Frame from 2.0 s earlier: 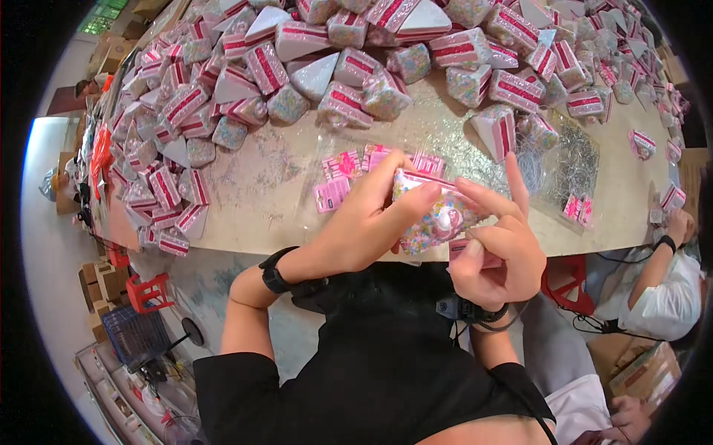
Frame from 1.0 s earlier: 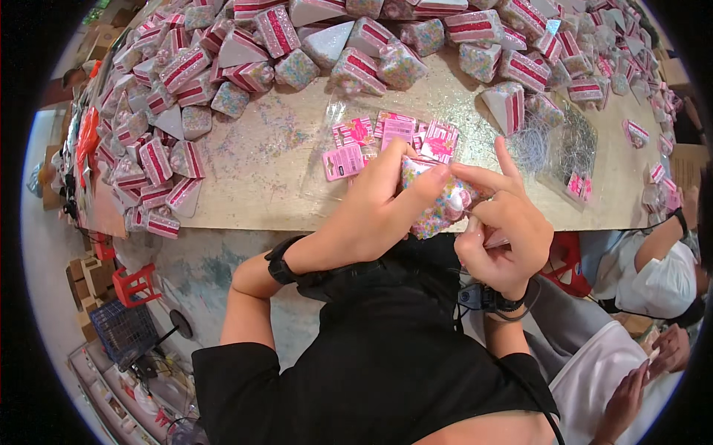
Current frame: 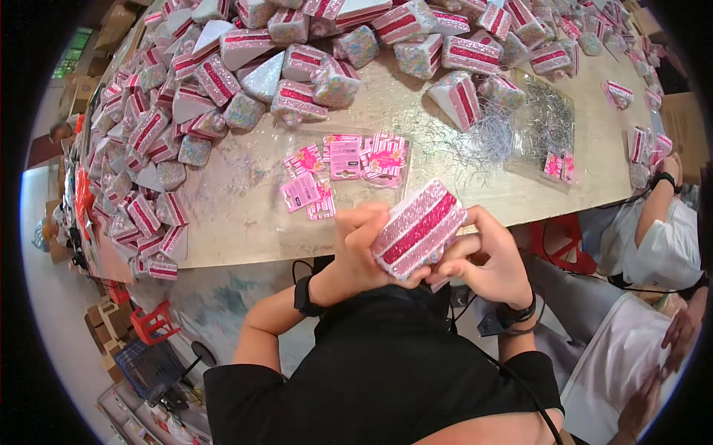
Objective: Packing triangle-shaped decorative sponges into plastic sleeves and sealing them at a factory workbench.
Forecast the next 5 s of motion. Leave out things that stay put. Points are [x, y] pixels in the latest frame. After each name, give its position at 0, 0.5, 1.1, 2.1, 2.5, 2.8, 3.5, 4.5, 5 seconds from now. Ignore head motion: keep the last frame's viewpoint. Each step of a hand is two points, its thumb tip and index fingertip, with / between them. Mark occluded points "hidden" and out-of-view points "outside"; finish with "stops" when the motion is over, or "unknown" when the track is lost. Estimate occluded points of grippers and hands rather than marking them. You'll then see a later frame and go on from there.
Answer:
glittery cake-slice sponge: [419, 229] [544, 191] hidden hidden hidden hidden hidden hidden hidden
glittery cake-slice sponge: [456, 99] [456, 99] [449, 94] [361, 251] [373, 249] [370, 242] [374, 221] [371, 214] [371, 214]
thin silver string: hidden hidden hidden hidden hidden hidden [428, 140] [448, 156] [469, 170]
left hand: [432, 273]/[389, 217] [457, 279]/[439, 188] [405, 226]/[398, 183] [376, 268]/[347, 205] [382, 264]/[359, 207] [382, 259]/[356, 202] [388, 232]/[353, 192] [335, 179]/[330, 165] [368, 176]/[367, 167]
right hand: [440, 265]/[444, 229] [516, 238]/[513, 175] [445, 113]/[468, 83] outside outside outside [432, 148]/[431, 138] [453, 160]/[456, 157] [473, 176]/[479, 175]

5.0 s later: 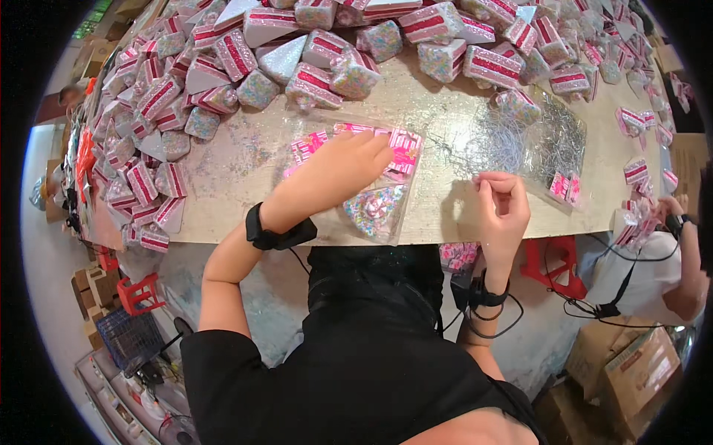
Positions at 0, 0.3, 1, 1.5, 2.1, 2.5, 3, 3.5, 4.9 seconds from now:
pink hang tag: hidden [349, 147] [413, 181] [407, 176] [400, 170] [355, 177] [265, 196] hidden hidden
thin silver string: [477, 178] [485, 165] [451, 160] [450, 156] [450, 152] [447, 169] [281, 228] [137, 289] [391, 302]
left hand: [375, 171]/[375, 162] [367, 148]/[363, 138] [411, 148]/[414, 136] [418, 161]/[422, 142] [405, 169]/[423, 147] [422, 177]/[435, 146] [258, 249]/[269, 223] [134, 294]/[110, 291] [376, 297]/[373, 294]
right hand: [481, 185]/[486, 184] [484, 176]/[493, 168] [460, 169]/[457, 159] [492, 162]/[483, 142] [474, 154]/[477, 152] [453, 174]/[456, 166] [281, 239]/[281, 224] [157, 312]/[147, 296] [395, 301]/[398, 301]

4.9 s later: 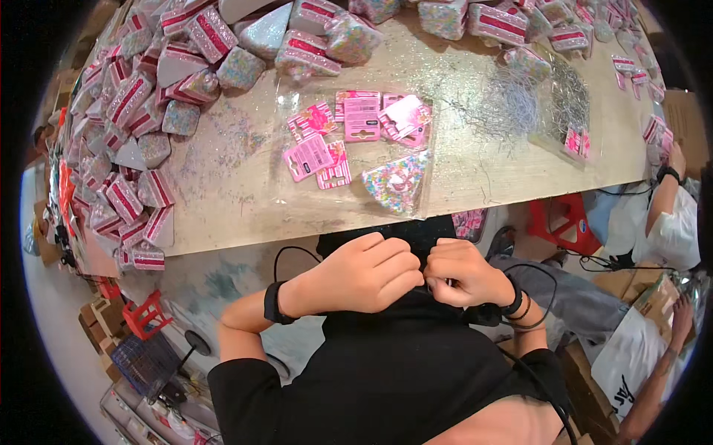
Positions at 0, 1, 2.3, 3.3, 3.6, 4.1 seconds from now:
glittery cake-slice sponge: [397, 181] [397, 181] [412, 179] [429, 178] [434, 174] [444, 176]
pink hang tag: hidden hidden [466, 184] [486, 180] [490, 181] [496, 182]
left hand: [409, 279]/[407, 277] [402, 273]/[395, 272] [409, 205]/[387, 168] [416, 206]/[395, 172] stops
right hand: [428, 280]/[432, 279] [419, 273]/[412, 259] [434, 191]/[433, 184] [432, 178]/[436, 178] stops

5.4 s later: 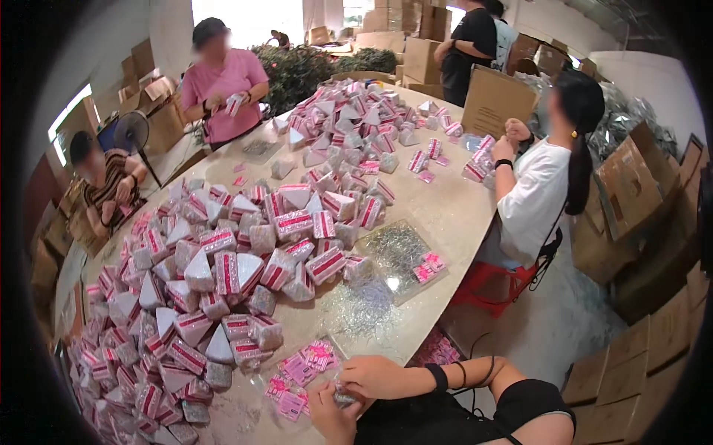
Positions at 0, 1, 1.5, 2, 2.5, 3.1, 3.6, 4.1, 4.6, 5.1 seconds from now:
glittery cake-slice sponge: [345, 394] [408, 228] [429, 159] stops
left hand: [355, 396]/[333, 387] [351, 398]/[331, 390] [367, 417]/[359, 415] [373, 413]/[372, 411] [380, 413]/[374, 414] [364, 411]/[361, 410] [365, 410]/[363, 410] [367, 407]/[364, 408] stops
right hand: [345, 388]/[348, 383] [413, 218]/[416, 206] [423, 290]/[423, 282] [379, 286]/[382, 282] [386, 274]/[388, 265] [391, 272]/[390, 251] [405, 257]/[405, 243] [411, 267]/[409, 259] [410, 270]/[406, 264] [403, 281]/[402, 277]

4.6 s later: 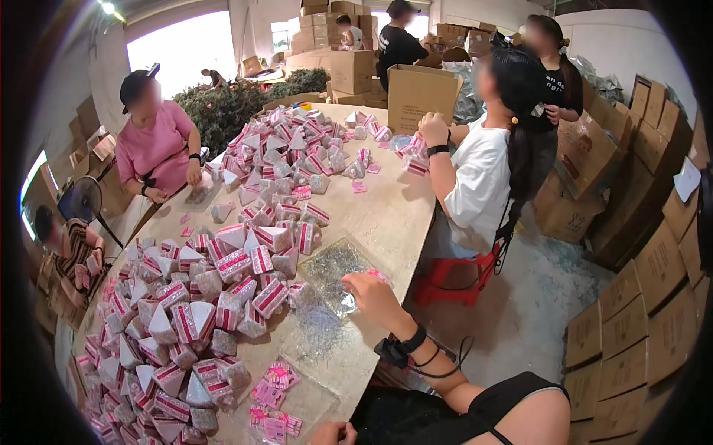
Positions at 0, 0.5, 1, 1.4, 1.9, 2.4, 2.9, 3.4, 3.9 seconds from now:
taped brown paper package: hidden [544, 110] [544, 110] [544, 110] [544, 110] [402, 230] [437, 329] hidden hidden
right hand: [351, 286]/[346, 281] [345, 299]/[345, 295] [341, 311]/[336, 305] [340, 306]/[329, 289] [499, 259]/[492, 257] [410, 233]/[427, 213] [467, 329]/[472, 326] [396, 271]/[394, 267] [343, 280]/[335, 267]

